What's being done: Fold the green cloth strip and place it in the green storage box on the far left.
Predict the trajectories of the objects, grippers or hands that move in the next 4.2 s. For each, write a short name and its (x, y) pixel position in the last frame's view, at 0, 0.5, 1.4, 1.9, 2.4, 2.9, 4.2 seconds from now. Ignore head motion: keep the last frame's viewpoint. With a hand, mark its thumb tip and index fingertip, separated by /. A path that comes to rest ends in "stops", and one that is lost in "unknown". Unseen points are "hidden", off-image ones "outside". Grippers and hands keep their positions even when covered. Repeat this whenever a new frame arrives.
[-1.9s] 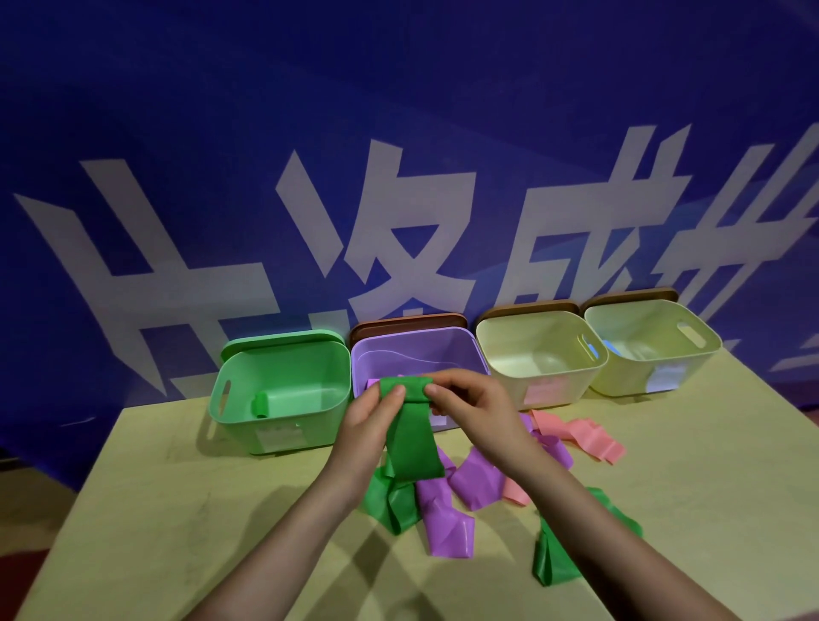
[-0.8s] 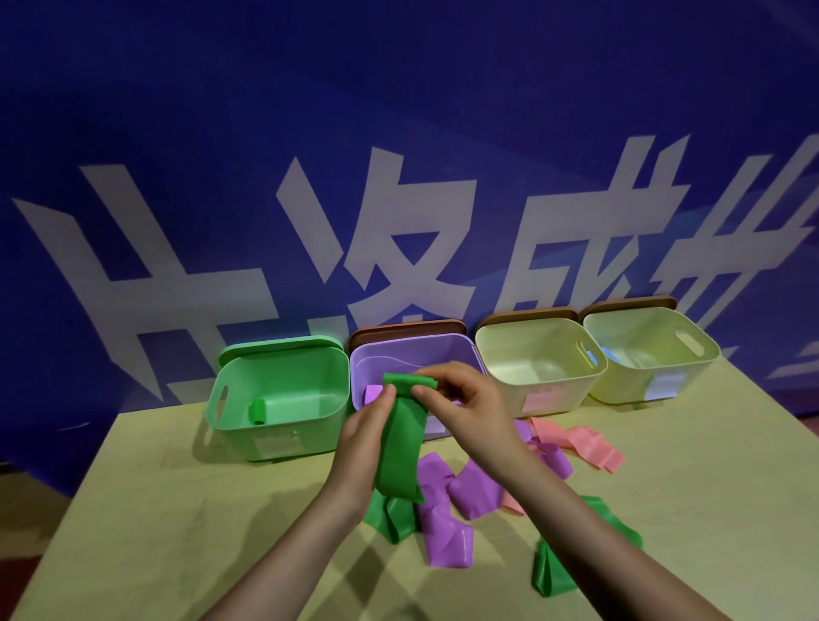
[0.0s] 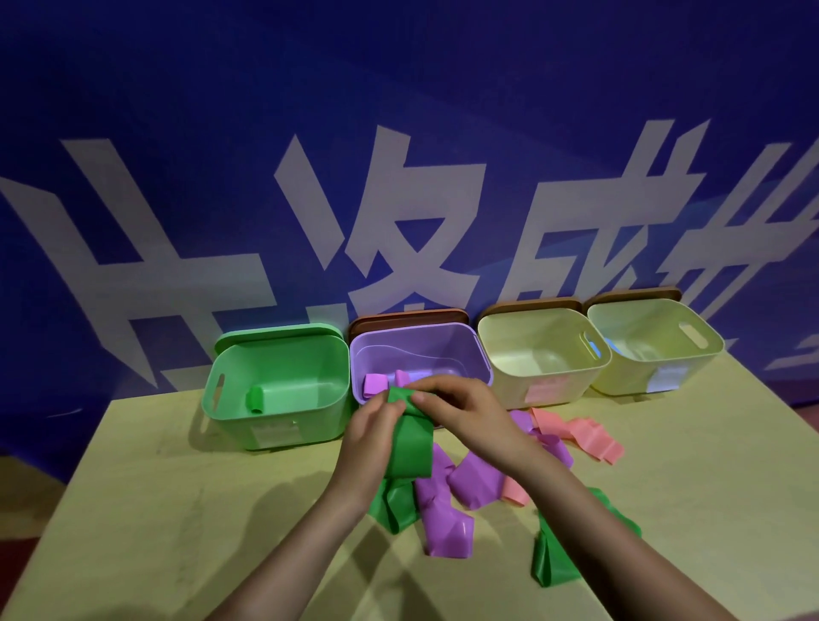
green cloth strip: (411, 435) (406, 435) (424, 434) (424, 412) (413, 413) (399, 402) (379, 412)
left hand: (399, 403)/(420, 399) (399, 396)/(431, 409) (413, 413)/(430, 411) (412, 401)/(427, 395) (406, 406)/(420, 406) (394, 402)/(407, 400) (372, 412)/(381, 410)
right hand: (410, 392)/(399, 387) (415, 398)/(406, 400) (428, 406)/(416, 388) (424, 401)/(420, 385) (419, 400)/(423, 402) (414, 400)/(400, 381) (382, 429)/(389, 413)

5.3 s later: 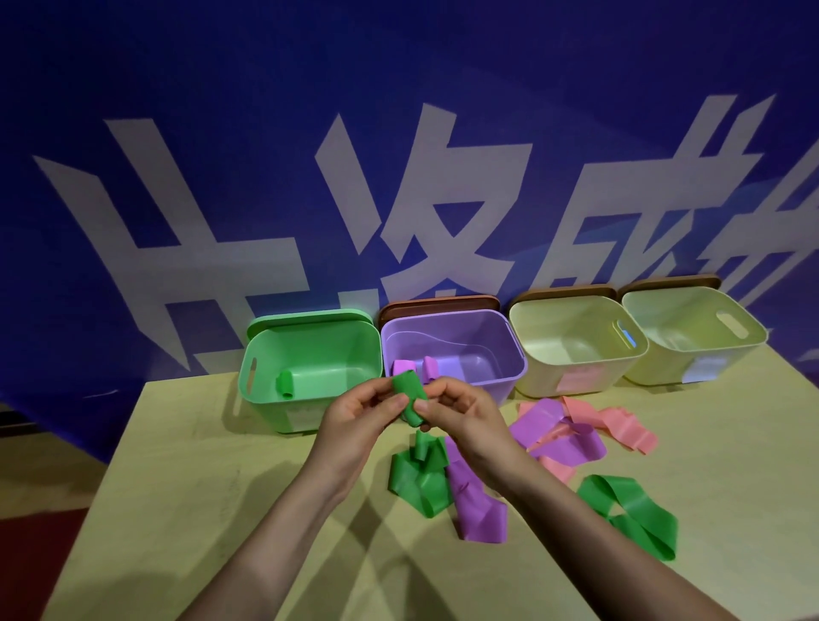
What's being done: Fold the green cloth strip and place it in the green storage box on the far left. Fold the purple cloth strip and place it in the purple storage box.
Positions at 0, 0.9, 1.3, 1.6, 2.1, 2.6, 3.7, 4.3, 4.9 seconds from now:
green cloth strip: (409, 396) (329, 366) (308, 373) (300, 377) (290, 382) stops
left hand: (404, 399)/(408, 383) (319, 368)/(327, 356) (244, 354)/(250, 358) (241, 360)/(260, 367) (242, 362)/(260, 368) (242, 362)/(260, 366) (399, 391)/(407, 379) (468, 500)/(459, 474) (443, 455)/(450, 462)
right hand: (414, 409)/(416, 403) (328, 366)/(328, 354) (309, 372)/(310, 375) (300, 373)/(301, 380) (292, 378)/(293, 381) (284, 375)/(302, 380) (434, 359)/(428, 365) (512, 510)/(509, 506) (510, 497)/(511, 508)

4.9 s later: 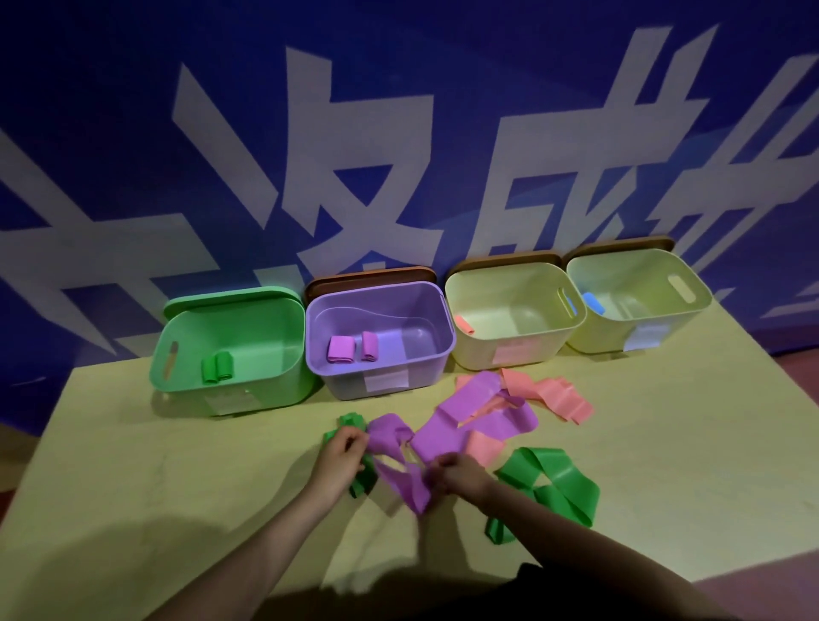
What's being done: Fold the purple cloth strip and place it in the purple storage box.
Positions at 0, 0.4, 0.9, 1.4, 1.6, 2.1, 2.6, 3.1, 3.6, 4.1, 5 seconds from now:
purple cloth strip: (397, 464) (411, 431) (363, 389) (365, 407) (363, 387) (449, 419) (504, 366) (572, 375) (537, 343) (521, 366) (588, 379)
left hand: (364, 436)/(368, 444) (357, 361)/(366, 371) (256, 313)/(264, 315) (264, 340)/(277, 343) (335, 352)/(338, 362) (396, 341)/(419, 339) (521, 294)/(536, 301) (582, 320)/(613, 329) (512, 243)/(533, 238) (463, 351)/(480, 338) (597, 319)/(595, 312)
right hand: (429, 476)/(426, 488) (438, 384)/(426, 413) (414, 440)/(424, 467) (408, 442)/(414, 425) (386, 405)/(391, 361) (440, 362)/(444, 378) (537, 386)/(529, 396) (621, 353)/(617, 370) (616, 411)/(596, 416) (624, 353)/(631, 352) (641, 308)/(639, 297)

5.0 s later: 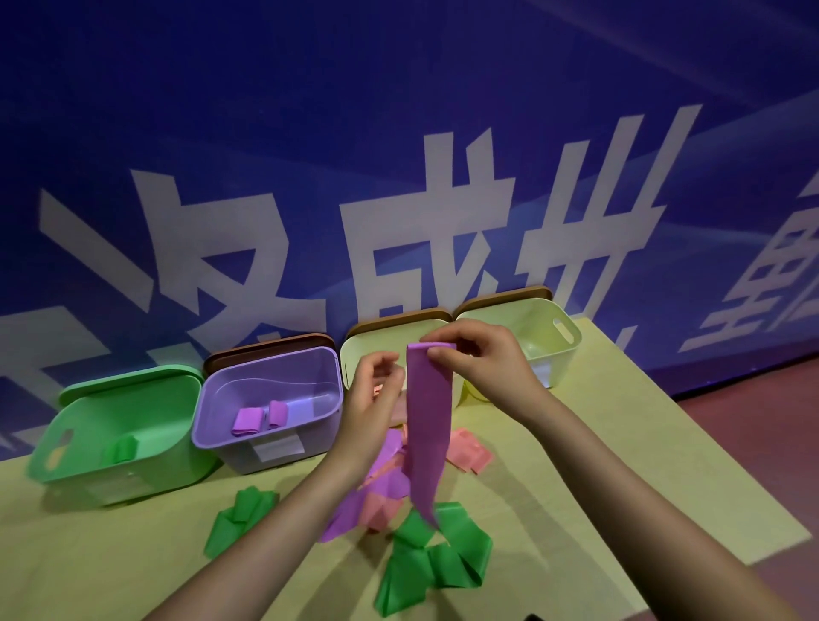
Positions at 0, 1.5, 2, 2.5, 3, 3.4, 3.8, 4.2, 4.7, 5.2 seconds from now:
purple cloth strip: (429, 423) (400, 410) (379, 367) (348, 387) (331, 397) (361, 401) (403, 452) (411, 438) (423, 454) (417, 447)
left hand: (404, 365)/(407, 359) (382, 317)/(400, 296) (360, 293)/(390, 277) (289, 302)/(314, 285) (233, 321)/(252, 307) (320, 310)/(350, 309) (400, 359)/(431, 373) (412, 385)/(432, 393) (413, 385)/(435, 384) (406, 385)/(440, 385)
right hand: (430, 351)/(423, 341) (381, 401)/(375, 402) (374, 388)/(373, 392) (366, 450)/(366, 448) (415, 449)/(420, 466) (430, 467)/(421, 461) (411, 382)/(407, 375) (429, 373)/(426, 377) (439, 377)/(423, 369) (442, 384)/(415, 373)

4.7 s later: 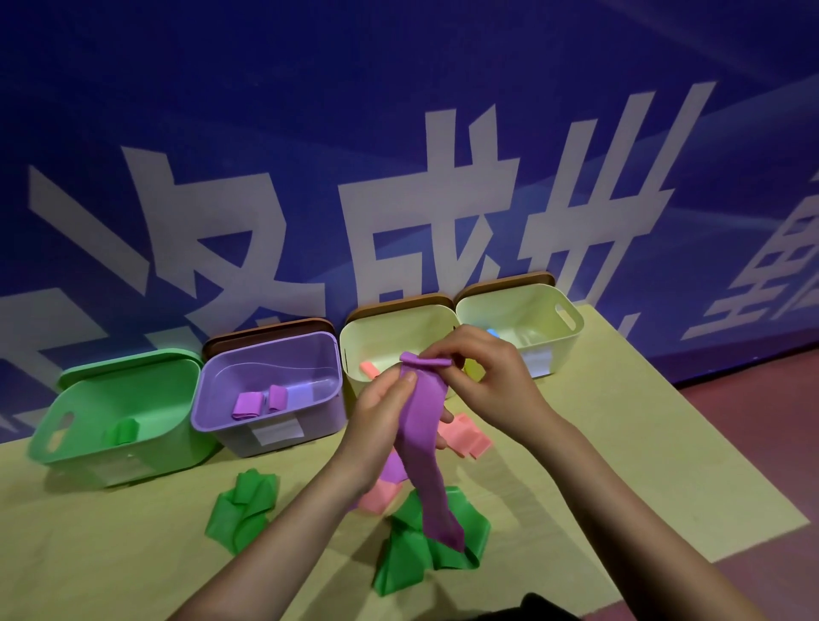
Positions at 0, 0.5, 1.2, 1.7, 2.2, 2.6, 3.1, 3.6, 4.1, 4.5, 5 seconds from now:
purple cloth strip: (421, 438) (416, 431) (421, 421) (437, 419) (436, 426) (432, 415) (433, 441) (494, 433) (446, 448) (431, 435) (428, 429)
left hand: (412, 369)/(435, 368) (405, 369)/(439, 369) (408, 360)/(435, 366) (435, 355)/(459, 362) (432, 332)/(450, 359) (428, 367)/(439, 374) (421, 373)/(442, 383) (479, 373)/(504, 375) (447, 378)/(458, 395) (430, 374)/(448, 383) (402, 384)/(430, 386)
right hand: (438, 362)/(422, 353) (442, 368)/(414, 356) (432, 363)/(440, 378) (446, 358)/(448, 367) (439, 351)/(448, 360) (439, 354)/(443, 357) (448, 381)/(433, 375) (511, 384)/(497, 377) (461, 388)/(471, 399) (439, 372)/(441, 379) (434, 383)/(424, 376)

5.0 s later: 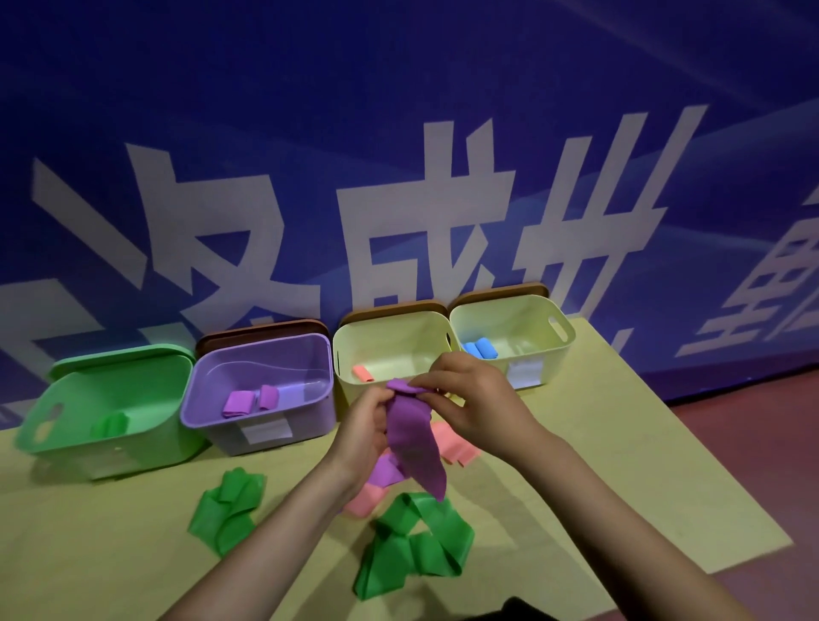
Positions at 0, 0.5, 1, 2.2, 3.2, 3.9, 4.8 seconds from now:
purple cloth strip: (412, 433) (442, 462) (484, 454) (436, 394) (424, 407) (412, 405) (421, 403)
left hand: (388, 388)/(416, 390) (427, 403)/(451, 405) (473, 403)/(489, 408) (431, 336)/(446, 351) (416, 364)/(431, 368) (402, 358)/(425, 361) (409, 368)/(411, 373)
right hand: (419, 387)/(410, 380) (457, 403)/(443, 398) (494, 409)/(491, 407) (447, 357)/(448, 353) (430, 374)/(423, 365) (426, 354)/(411, 339) (424, 365)/(432, 370)

